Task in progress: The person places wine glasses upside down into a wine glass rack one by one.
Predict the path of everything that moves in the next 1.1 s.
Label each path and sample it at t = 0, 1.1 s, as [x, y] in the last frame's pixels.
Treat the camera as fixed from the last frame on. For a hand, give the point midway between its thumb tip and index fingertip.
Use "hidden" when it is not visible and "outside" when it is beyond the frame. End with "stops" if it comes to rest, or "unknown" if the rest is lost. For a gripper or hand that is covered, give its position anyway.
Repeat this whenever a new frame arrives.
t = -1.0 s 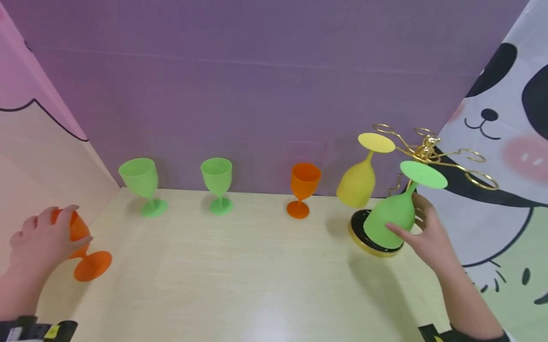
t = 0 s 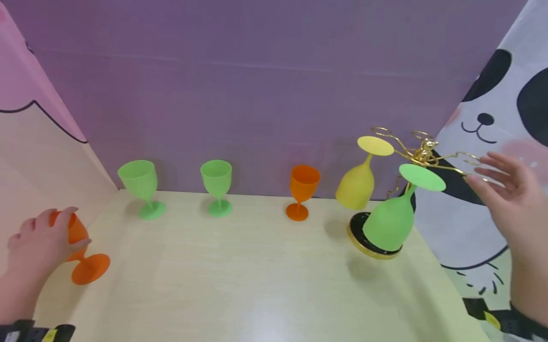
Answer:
right hand: [478, 164] [428, 135]

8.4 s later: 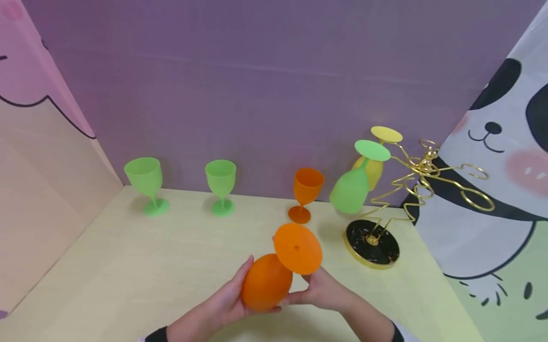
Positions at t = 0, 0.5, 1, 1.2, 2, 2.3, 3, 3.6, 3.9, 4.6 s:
orange plastic wine glass: [274, 275] [275, 277] [276, 277] [276, 277] [279, 270] [282, 267] [292, 249] [329, 218] [346, 209] [369, 205]
left hand: [266, 260] [267, 262] [269, 263] [269, 264] [274, 259] [278, 255] [280, 242] [255, 207] [264, 183] [311, 189]
right hand: [280, 272] [277, 274] [276, 275] [275, 276] [279, 267] [282, 262] [296, 244] [331, 214] [347, 203] [373, 200]

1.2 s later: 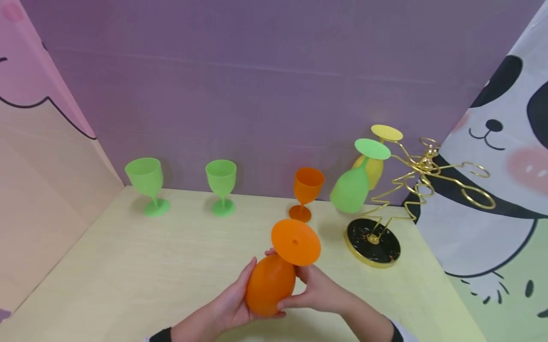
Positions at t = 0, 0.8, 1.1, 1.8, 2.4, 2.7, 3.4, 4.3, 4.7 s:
orange plastic wine glass: [277, 276] [280, 270] [283, 266] [293, 249] [329, 217] [346, 208] [369, 204] [375, 206] [378, 206]
left hand: [269, 263] [275, 258] [279, 254] [281, 241] [256, 206] [264, 182] [312, 189] [326, 192] [322, 191]
right hand: [276, 276] [280, 266] [283, 262] [297, 244] [332, 213] [347, 202] [373, 199] [381, 199] [383, 201]

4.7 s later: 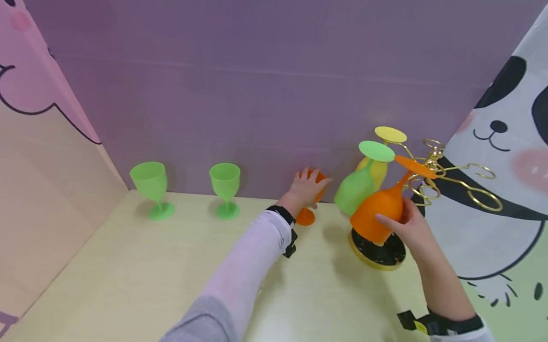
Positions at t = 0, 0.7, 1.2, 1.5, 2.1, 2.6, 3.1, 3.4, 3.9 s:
orange plastic wine glass: [383, 208] [388, 211] [393, 213] [396, 216] [398, 221] stops
right hand: [388, 203] [394, 205] [397, 208] [400, 211] [403, 218] [410, 218] [463, 215] [498, 193] [471, 139]

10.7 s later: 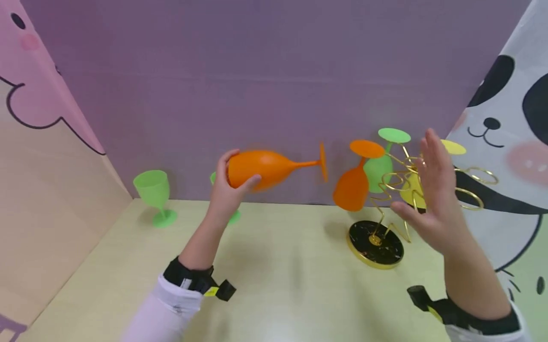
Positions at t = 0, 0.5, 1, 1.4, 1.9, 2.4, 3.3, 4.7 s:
orange plastic wine glass: [271, 169] [267, 193] [285, 226] [296, 263] [292, 258] [289, 255] [290, 254] [320, 212]
left hand: [251, 162] [252, 189] [276, 221] [286, 252] [283, 250] [280, 248] [281, 248] [237, 180]
right hand: [408, 171] [367, 208] [328, 232] [305, 267] [298, 256] [289, 253] [290, 252] [323, 212]

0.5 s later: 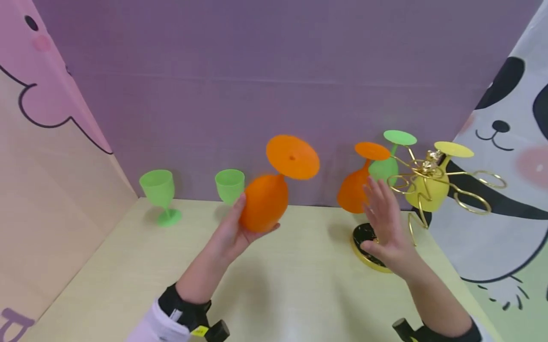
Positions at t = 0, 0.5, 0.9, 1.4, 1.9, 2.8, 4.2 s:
orange plastic wine glass: [271, 194] [288, 227] [298, 264] [295, 259] [292, 256] [292, 255] [323, 214]
left hand: [256, 189] [279, 221] [289, 253] [286, 250] [283, 249] [284, 248] [241, 180]
right hand: [371, 210] [331, 234] [308, 268] [301, 257] [292, 254] [293, 253] [326, 213]

